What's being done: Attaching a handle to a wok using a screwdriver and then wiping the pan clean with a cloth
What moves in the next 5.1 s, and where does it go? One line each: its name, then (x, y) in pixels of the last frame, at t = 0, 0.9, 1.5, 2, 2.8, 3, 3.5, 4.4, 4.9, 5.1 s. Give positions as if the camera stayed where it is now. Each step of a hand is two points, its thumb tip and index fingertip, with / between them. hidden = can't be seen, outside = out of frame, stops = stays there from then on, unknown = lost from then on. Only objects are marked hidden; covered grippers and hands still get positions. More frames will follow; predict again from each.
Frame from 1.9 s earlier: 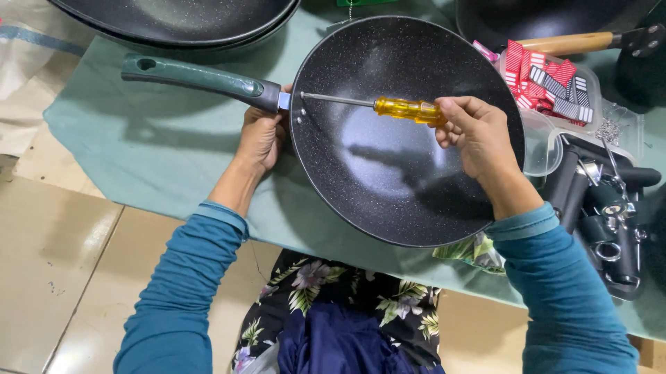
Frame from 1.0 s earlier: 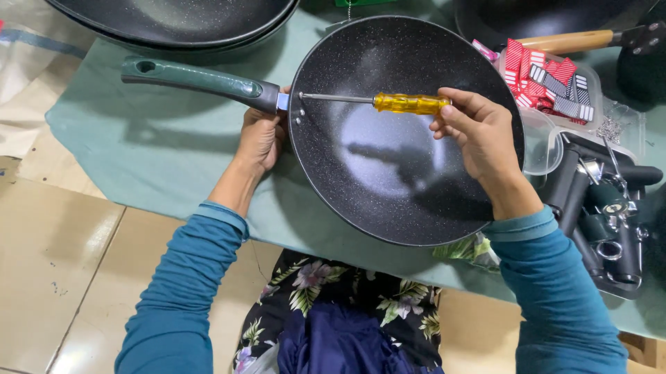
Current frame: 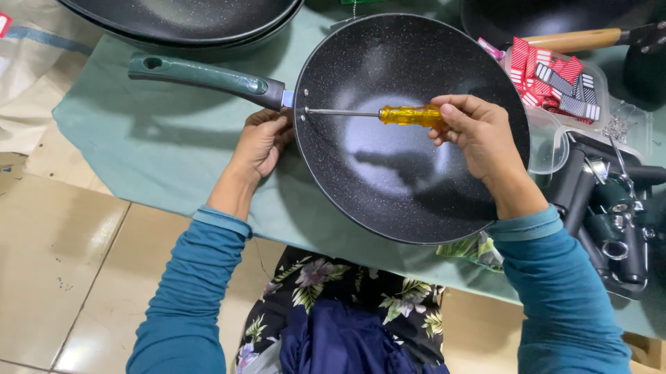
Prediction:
right hand: (442, 105)/(435, 100) (442, 111)/(437, 90) (445, 109)/(447, 96) (447, 111)/(448, 95) (446, 111)/(447, 93) (450, 103)/(449, 91) (450, 102)/(447, 97) (449, 102)/(447, 90) (446, 109)/(445, 91) (448, 104)/(445, 96)

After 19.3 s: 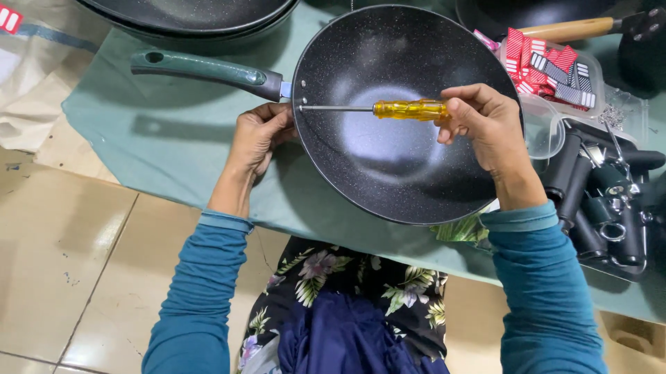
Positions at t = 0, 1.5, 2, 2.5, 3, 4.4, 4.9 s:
yellow-handled screwdriver: (380, 109) (379, 109) (380, 108) (378, 109) (402, 106) (381, 104) (382, 100)
left hand: (299, 110)/(295, 109) (295, 107)/(292, 111) (295, 107)/(291, 112) (293, 106)/(292, 111) (286, 109)/(289, 111) (287, 102)/(289, 99) (288, 102)/(290, 100)
right hand: (450, 102)/(446, 91) (444, 104)/(444, 94) (444, 109)/(444, 93) (437, 108)/(432, 95) (466, 113)/(462, 100) (449, 101)/(443, 88) (448, 100)/(441, 84)

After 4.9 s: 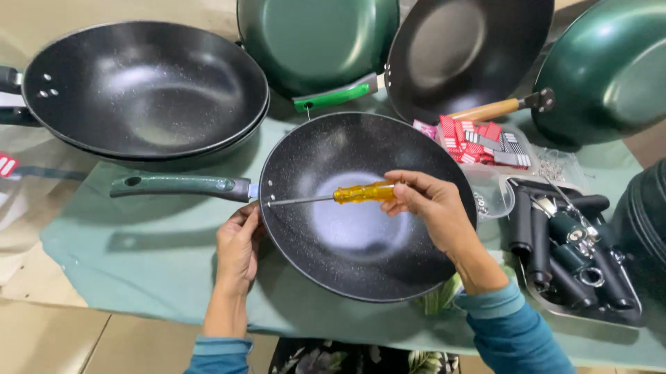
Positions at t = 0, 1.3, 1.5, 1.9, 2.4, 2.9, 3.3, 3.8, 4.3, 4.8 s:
yellow-handled screwdriver: (341, 195) (341, 197) (341, 193) (343, 196) (342, 197) (338, 198) (336, 200) (337, 205) (338, 208) (404, 189)
left hand: (261, 207)/(263, 205) (263, 208)/(264, 208) (264, 209)/(262, 204) (265, 208)/(263, 206) (266, 208)/(264, 207) (259, 213)/(259, 210) (259, 210)/(258, 209) (258, 208)/(259, 205) (259, 208)/(260, 206) (239, 238)/(242, 232)
right hand: (396, 188)/(388, 175) (397, 183)/(390, 176) (393, 189)/(389, 171) (395, 186)/(391, 175) (394, 189)/(389, 175) (391, 190)/(382, 177) (390, 198)/(384, 185) (386, 203)/(377, 195) (385, 207)/(377, 204) (461, 212)/(458, 196)

